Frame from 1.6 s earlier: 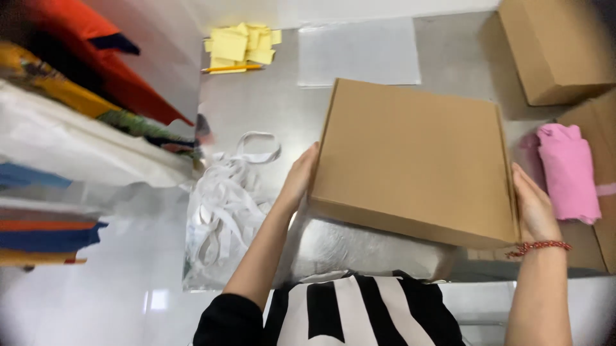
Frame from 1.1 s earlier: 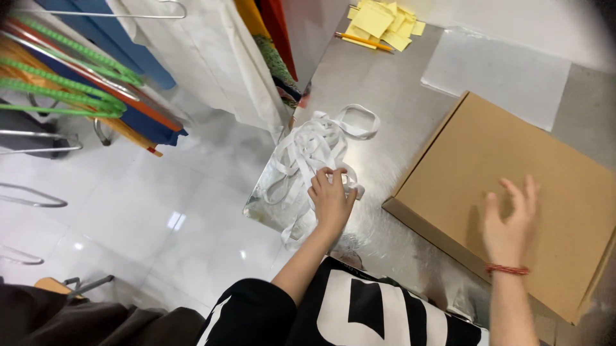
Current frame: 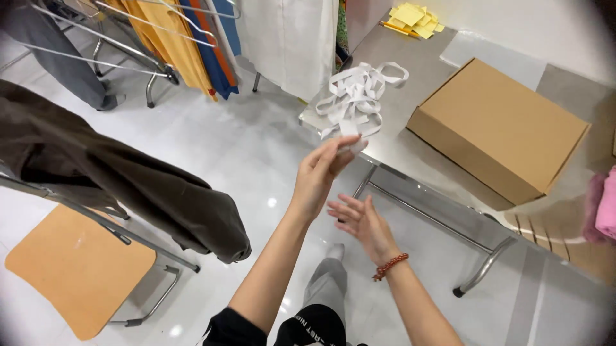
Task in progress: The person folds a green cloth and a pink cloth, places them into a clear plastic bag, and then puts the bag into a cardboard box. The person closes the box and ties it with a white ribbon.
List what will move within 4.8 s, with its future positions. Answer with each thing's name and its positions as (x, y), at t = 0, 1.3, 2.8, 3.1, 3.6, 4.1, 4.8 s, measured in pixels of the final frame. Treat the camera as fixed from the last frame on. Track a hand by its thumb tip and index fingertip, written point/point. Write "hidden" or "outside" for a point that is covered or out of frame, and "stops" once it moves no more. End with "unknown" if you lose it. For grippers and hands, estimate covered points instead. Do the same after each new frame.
long white ribbon: (350, 140) outside (535, 167) (488, 156) (575, 132) (496, 167) (585, 177)
left hand: (337, 146)/(356, 141) outside (510, 100)/(527, 120) (390, 95)/(406, 105) (553, 135)/(525, 155) (362, 122)/(348, 133) (482, 164)/(476, 168)
right hand: (372, 194)/(340, 195) outside (520, 215)/(477, 219) (571, 235)/(560, 240) (538, 150)/(531, 161) outside outside

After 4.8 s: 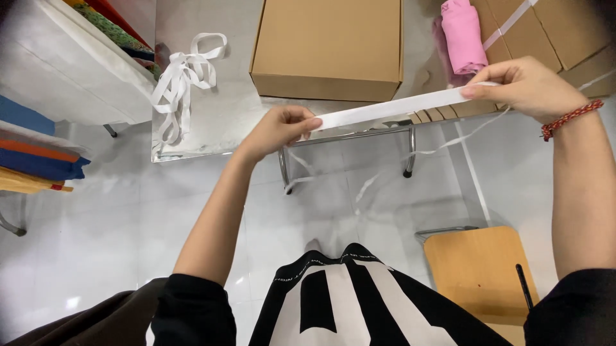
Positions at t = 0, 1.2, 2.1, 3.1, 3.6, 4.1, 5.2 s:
flat brown cardboard box: (327, 40) (327, 40) (332, 44) outside outside stops
long white ribbon: (390, 109) (335, 78) (332, 56) (390, 29) (370, 20) (322, 37) (306, 25)
left hand: (321, 123)/(321, 129) (243, 73)/(232, 84) (253, 48)/(257, 51) outside (235, 27)/(241, 31) (326, 33)/(323, 36) (302, 44)/(308, 38)
right hand: (466, 96)/(463, 96) (428, 77)/(433, 87) (405, 67)/(404, 71) (409, 11)/(409, 10) (371, 31)/(366, 36) (322, 41)/(321, 42) (315, 19)/(308, 18)

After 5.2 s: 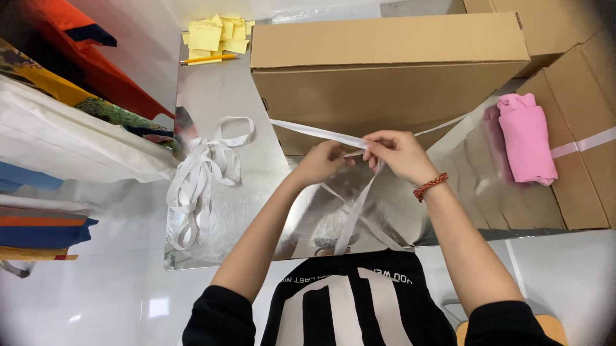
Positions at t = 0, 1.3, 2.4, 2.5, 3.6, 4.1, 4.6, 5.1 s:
flat brown cardboard box: (383, 82) (383, 82) (383, 82) (383, 82) (383, 82) (394, 85) (391, 72) (357, 154)
long white ribbon: (356, 144) (365, 139) (373, 133) (371, 134) (370, 124) (370, 131) (349, 122) (306, 130)
left hand: (350, 162)/(356, 151) outside (405, 60)/(383, 62) (402, 50)/(373, 46) (380, 40)/(391, 3) (404, 102)/(385, 46) (341, 57)/outside (290, 170)/(354, 88)
right hand: (370, 145)/(361, 141) (372, 144)/(371, 144) (375, 141)/(370, 149) (375, 144)/(368, 147) (353, 150)/(350, 151) (351, 153)/(348, 156) (377, 159)/(370, 161) (424, 84)/(423, 87)

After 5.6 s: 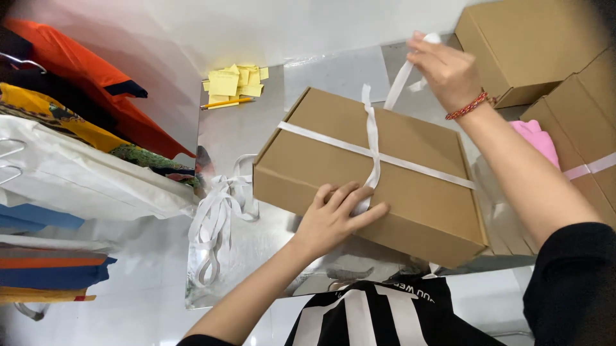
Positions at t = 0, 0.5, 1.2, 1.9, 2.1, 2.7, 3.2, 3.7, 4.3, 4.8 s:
flat brown cardboard box: (371, 173) (372, 175) (387, 160) stops
long white ribbon: (374, 155) (369, 169) (391, 165) (390, 167) (388, 165) (397, 163) (387, 156) (383, 158) (375, 162) (375, 163)
left hand: (348, 204)/(384, 203) (366, 222)/(386, 220) (391, 213)/(394, 196) (387, 199)/(378, 173) (383, 196)/(385, 180) (411, 153)/(418, 150) (393, 130)/(389, 109) (386, 178)/(387, 167) (376, 181)/(373, 174) (373, 179)/(373, 175)
right hand: (411, 53)/(410, 61) (376, 124)/(369, 117) (396, 239)/(389, 242) (399, 212)/(406, 206) (389, 211)/(393, 211) (398, 172)/(395, 175) (413, 137)/(409, 139) (409, 105)/(411, 112) (399, 124)/(399, 126) (391, 134)/(394, 137)

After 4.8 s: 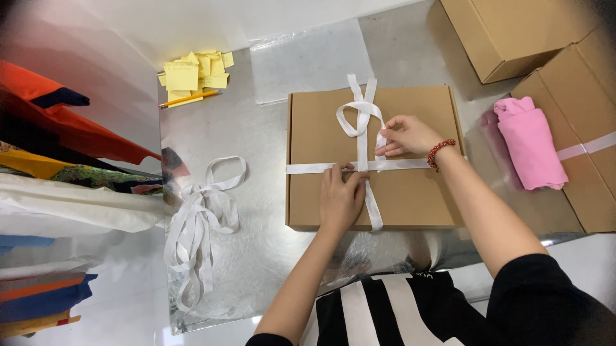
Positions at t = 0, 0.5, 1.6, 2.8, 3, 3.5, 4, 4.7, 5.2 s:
long white ribbon: (364, 164) (367, 163) (374, 169) (367, 171) (361, 171) (385, 172) (379, 167) stops
left hand: (362, 183)/(363, 179) (380, 179)/(377, 176) (377, 197)/(367, 178) (378, 250)/(373, 241) (363, 261)/(365, 251) (347, 206)/(353, 199) (353, 183)/(357, 178) (378, 119)/(370, 120) (377, 104)/(371, 114)
right hand: (379, 131)/(382, 132) (379, 143)/(381, 142) (399, 230)/(398, 241) (361, 158)/(359, 147) (358, 139)/(349, 141) (385, 211)/(369, 203) (376, 196)/(363, 187) (371, 143)/(383, 145) (380, 96)/(380, 88)

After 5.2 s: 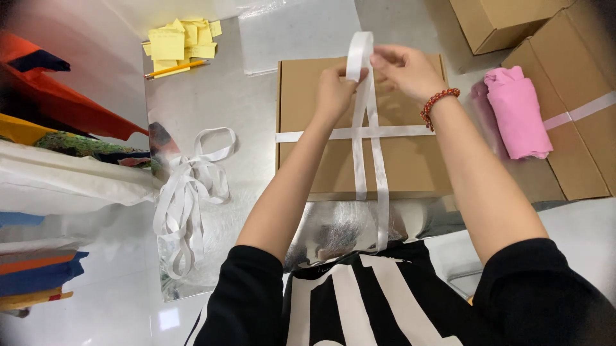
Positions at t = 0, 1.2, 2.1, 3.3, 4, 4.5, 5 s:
long white ribbon: (369, 131) (366, 129) (364, 129) (373, 149) stops
left hand: (366, 71)/(361, 82) (378, 146)/(376, 148) (372, 140)/(371, 140) (359, 155)/(370, 153) (359, 155)/(372, 153) (361, 154)/(359, 140) (351, 150)/(346, 157)
right hand: (370, 60)/(370, 54) (356, 79)/(352, 86) (352, 86)/(354, 87) (432, 132)/(430, 128) (403, 161)/(405, 158) (404, 168)/(400, 170) (412, 161)/(407, 167)

